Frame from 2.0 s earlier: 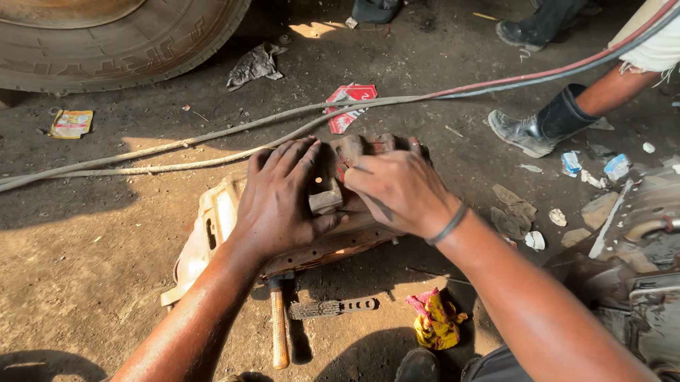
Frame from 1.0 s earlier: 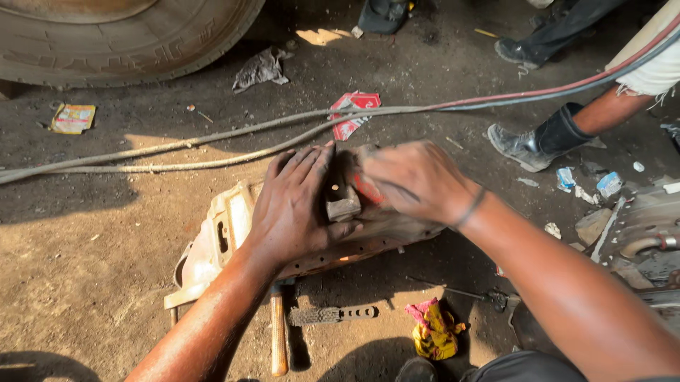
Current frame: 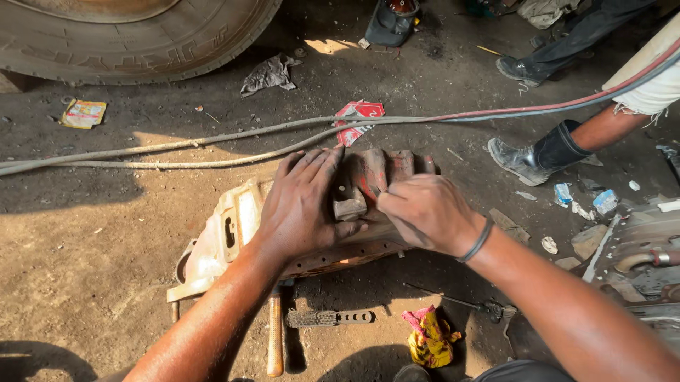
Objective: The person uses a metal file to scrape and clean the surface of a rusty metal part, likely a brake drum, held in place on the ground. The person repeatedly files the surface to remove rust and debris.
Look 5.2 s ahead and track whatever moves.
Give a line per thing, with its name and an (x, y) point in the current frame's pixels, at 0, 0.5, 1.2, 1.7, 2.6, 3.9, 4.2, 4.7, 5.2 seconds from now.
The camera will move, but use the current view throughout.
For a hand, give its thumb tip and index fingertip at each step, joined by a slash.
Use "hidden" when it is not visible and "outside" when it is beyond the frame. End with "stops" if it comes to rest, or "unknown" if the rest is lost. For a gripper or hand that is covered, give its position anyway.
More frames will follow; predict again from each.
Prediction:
flat metal file: (387, 202) (385, 191) (390, 168) (395, 164) (410, 194) (436, 172) (440, 174) (409, 183) (410, 189)
right hand: (385, 199)/(387, 198) (378, 171)/(380, 177) (382, 157)/(385, 163) (377, 164)/(381, 169) (383, 194)/(383, 197) (405, 175)/(403, 187) (408, 172)/(406, 185) (397, 182)/(395, 188) (393, 182)/(396, 192)

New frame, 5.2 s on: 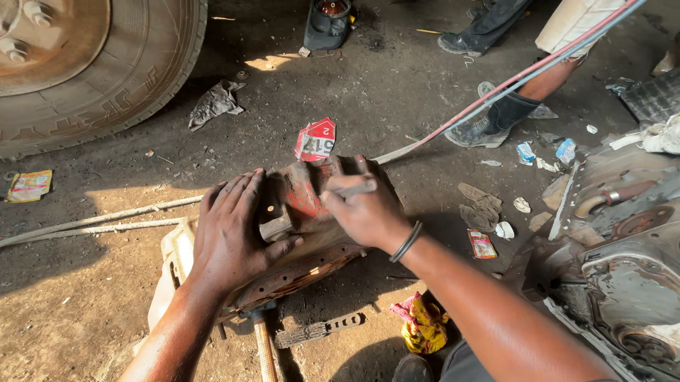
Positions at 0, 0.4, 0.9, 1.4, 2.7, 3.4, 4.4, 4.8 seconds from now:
flat metal file: (351, 190) (361, 174) (360, 181) (351, 176) (351, 168) (355, 166) (346, 184) (362, 165)
right hand: (332, 188)/(340, 196) (343, 179)/(346, 188) (338, 187)/(335, 197) (340, 180)/(338, 186) (331, 169)/(332, 168) (330, 168)/(344, 178) (328, 178)/(334, 185) (344, 175)/(351, 186)

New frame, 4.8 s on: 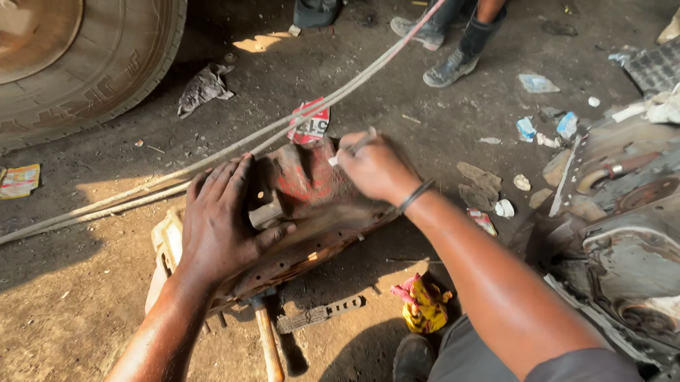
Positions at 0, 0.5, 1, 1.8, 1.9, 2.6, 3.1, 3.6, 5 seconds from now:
flat metal file: (354, 147) (374, 161) (378, 157) (372, 166) (378, 164) (356, 193) (370, 184) (388, 180) (391, 160)
right hand: (336, 158)/(343, 169) (347, 172)/(357, 178) (353, 168)/(359, 178) (344, 171)/(351, 178) (348, 166)/(356, 181) (334, 182)/(342, 192) (345, 185)/(352, 195) (361, 176)/(361, 184) (362, 173)/(365, 188)

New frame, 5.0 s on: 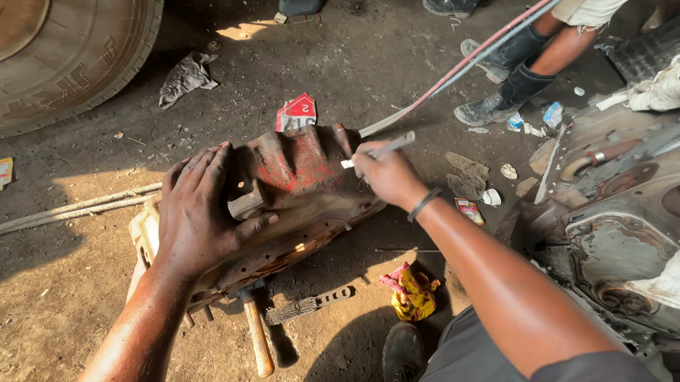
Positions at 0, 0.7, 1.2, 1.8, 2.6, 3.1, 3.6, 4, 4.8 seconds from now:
flat metal file: (379, 151) (380, 144) (357, 168) (363, 164) (358, 165) (373, 166) (379, 162) (379, 160) (372, 162)
left hand: (275, 220)/(221, 143) (274, 219)/(221, 144) (275, 221)/(224, 146) (276, 220)/(224, 144) (277, 219)/(226, 141) (280, 221)/(223, 144) (277, 218)/(231, 145) (281, 219)/(236, 144) (283, 218)/(251, 147)
right hand: (350, 164)/(354, 179) (347, 153)/(350, 167) (341, 167)/(347, 178) (345, 166)/(349, 178) (335, 162)/(347, 177) (338, 172)/(349, 187) (348, 157)/(347, 155) (341, 152)/(340, 152) (336, 154)/(335, 153)

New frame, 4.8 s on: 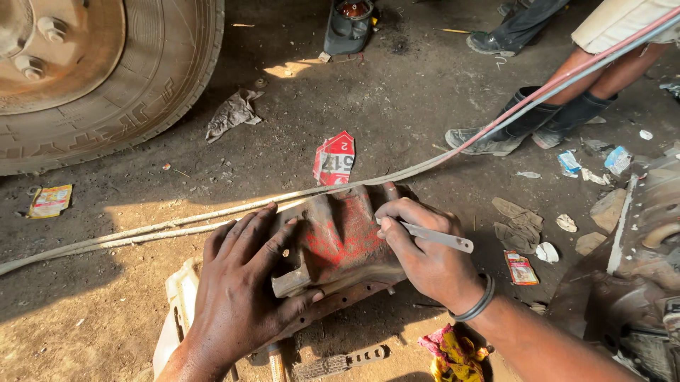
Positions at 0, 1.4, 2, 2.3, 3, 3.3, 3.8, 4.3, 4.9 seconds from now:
flat metal file: (426, 233) (422, 232) (359, 196) (356, 191) (353, 200) (351, 202) (353, 199) (346, 200) (334, 217)
left hand: (321, 296)/(292, 215) (239, 270)/(246, 200) (315, 303)/(265, 207) (317, 298)/(264, 206) stops
right hand: (384, 222)/(382, 219) (376, 222)/(380, 219) (320, 208)/(324, 206) (323, 200)/(333, 209) (317, 203)/(327, 213) (317, 208)/(323, 212) (316, 206)/(329, 218) (313, 210)/(325, 215) (311, 210)/(313, 208)

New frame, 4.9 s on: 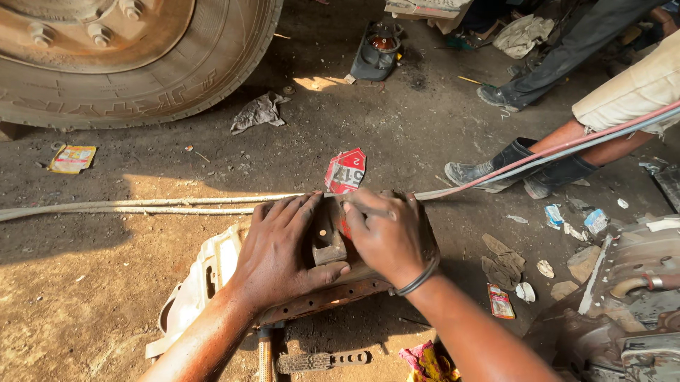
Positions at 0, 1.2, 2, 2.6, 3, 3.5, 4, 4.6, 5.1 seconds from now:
flat metal file: (370, 210) (370, 206) (380, 207) (360, 210) (370, 204) (396, 205) (411, 196) (408, 206) (417, 204)
right hand: (352, 200)/(352, 199) (354, 203)/(359, 203) (349, 220)/(354, 217) (350, 206)/(353, 206) (351, 198)/(356, 199) (357, 204)/(367, 216) (382, 198)/(388, 207) (379, 203)/(383, 204) (392, 199)/(396, 202)

